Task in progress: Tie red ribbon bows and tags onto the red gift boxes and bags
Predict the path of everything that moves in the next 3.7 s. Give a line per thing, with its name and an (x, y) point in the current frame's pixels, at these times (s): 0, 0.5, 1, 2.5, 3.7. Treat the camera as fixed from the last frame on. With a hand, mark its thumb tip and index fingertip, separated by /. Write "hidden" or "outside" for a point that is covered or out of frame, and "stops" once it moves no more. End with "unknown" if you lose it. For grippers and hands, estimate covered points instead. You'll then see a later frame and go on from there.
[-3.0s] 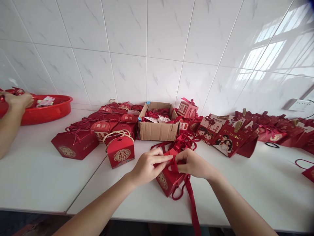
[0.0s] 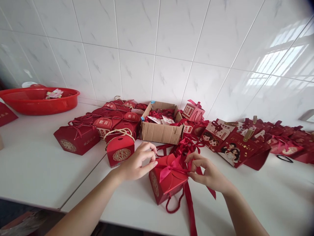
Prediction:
red gift box with red cord handles: (168, 180) (172, 175) (173, 180) (176, 179) (179, 178)
red satin ribbon: (171, 168) (174, 164) (174, 166) (175, 164) (190, 168)
left hand: (155, 161)/(151, 165) (162, 175)/(159, 171) (171, 168)/(166, 169) (167, 164)/(160, 169) (182, 167)/(181, 169)
right hand: (189, 173)/(197, 178) (184, 178)/(180, 150) (176, 166)/(177, 166) (179, 168)/(180, 172) (194, 161)/(198, 165)

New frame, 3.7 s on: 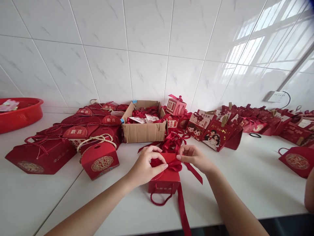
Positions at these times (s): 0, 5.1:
red gift box with red cord handles: (164, 176) (230, 136)
red gift box with gold rope handles: (100, 160) (143, 168)
red satin ribbon: (174, 164) (243, 130)
left hand: (167, 165)/(166, 167) (142, 152)/(143, 154)
right hand: (177, 156)/(182, 159) (197, 105)/(199, 112)

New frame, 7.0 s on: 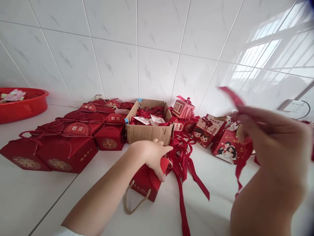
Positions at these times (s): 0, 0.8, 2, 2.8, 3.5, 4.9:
red gift box with gold rope handles: (149, 178) (161, 174) (161, 172) (161, 172) (158, 173) (170, 174)
red satin ribbon: (244, 141) (186, 164) (187, 166) (186, 168) (184, 167) (232, 148)
left hand: (165, 186)/(172, 150) (163, 177)/(162, 155) (164, 171)/(170, 160) (167, 155)/(162, 163) (166, 151)/(162, 157) (169, 176)/(155, 164)
right hand: (230, 124)/(223, 114) (183, 158)/(176, 160) (189, 158)/(192, 166) (180, 162)/(186, 169) (177, 159)/(182, 163) outside/(294, 111)

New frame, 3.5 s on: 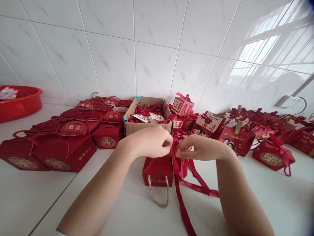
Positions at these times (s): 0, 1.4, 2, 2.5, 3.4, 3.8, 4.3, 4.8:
red gift box with gold rope handles: (158, 170) (171, 171) (166, 166) (166, 167) (166, 168) (166, 167) (153, 161) (161, 165)
red satin ribbon: (184, 164) (232, 143) (175, 150) (172, 148) (172, 150) (158, 132) (136, 132) (155, 145)
left hand: (167, 148)/(162, 154) (169, 172)/(155, 161) (155, 149)/(147, 155) (155, 149)/(148, 156) (157, 144)/(155, 147) (149, 107)/(149, 114) (117, 84)/(121, 89) (140, 129)/(128, 133)
right hand: (177, 156)/(182, 159) outside/(297, 104) (168, 143)/(178, 148) (165, 143)/(172, 148) (162, 144)/(161, 148) (192, 160)/(197, 160) (170, 157)/(173, 155) (184, 146)/(190, 151)

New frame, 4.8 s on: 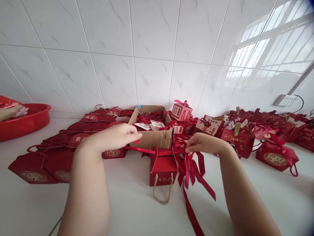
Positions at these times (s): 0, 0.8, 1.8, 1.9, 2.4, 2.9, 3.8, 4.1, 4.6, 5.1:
red satin ribbon: (157, 152) (168, 152) (168, 135) (168, 132) (170, 140) (171, 142) (181, 123) (183, 122) (181, 133) (175, 137)
left hand: (143, 137)/(132, 142) (155, 149)/(147, 151) (151, 106)/(160, 140) (149, 105)/(162, 135) (161, 122)/(167, 113) (159, 121)/(167, 110) (182, 126)/(177, 104) (184, 125)/(176, 113) (185, 130)/(180, 128) (176, 132)/(173, 138)
right hand: (185, 151)/(191, 156) (186, 145)/(195, 150) (185, 133)/(185, 128) (184, 131)/(185, 125) (191, 126)/(193, 115) (198, 124)/(202, 114) (191, 126)/(187, 121) (187, 129)/(188, 123) (184, 129)/(180, 127) (190, 136)/(179, 141)

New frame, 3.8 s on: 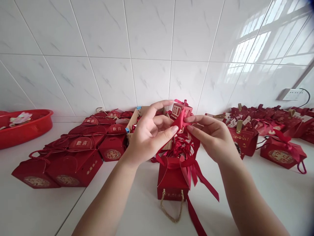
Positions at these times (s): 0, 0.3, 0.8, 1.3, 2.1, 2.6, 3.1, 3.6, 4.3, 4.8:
red gift box with gold rope handles: (173, 180) (173, 180) (173, 180) (173, 180) (173, 180) (177, 181) (174, 182) (176, 182) (175, 191) (176, 193)
red satin ribbon: (179, 125) (180, 123) (179, 135) (174, 138) (173, 134) (176, 169) (173, 167) (175, 172) (179, 165) (176, 165)
left hand: (179, 128)/(173, 104) (181, 126)/(173, 114) (183, 131)/(178, 130) (174, 133)/(171, 139) (149, 146)/(157, 136) (105, 184)/(117, 180) (168, 171)/(163, 164) (163, 169)/(146, 176) (183, 163)/(175, 153) (174, 161)/(168, 158)
right hand: (189, 127)/(186, 122) (185, 130)/(186, 123) (182, 131)/(178, 129) (189, 137)/(178, 143) (195, 137)/(190, 137) (232, 176)/(228, 177) (178, 173)/(189, 181) (189, 172)/(203, 179) (181, 167)/(178, 166) (178, 167)/(176, 167)

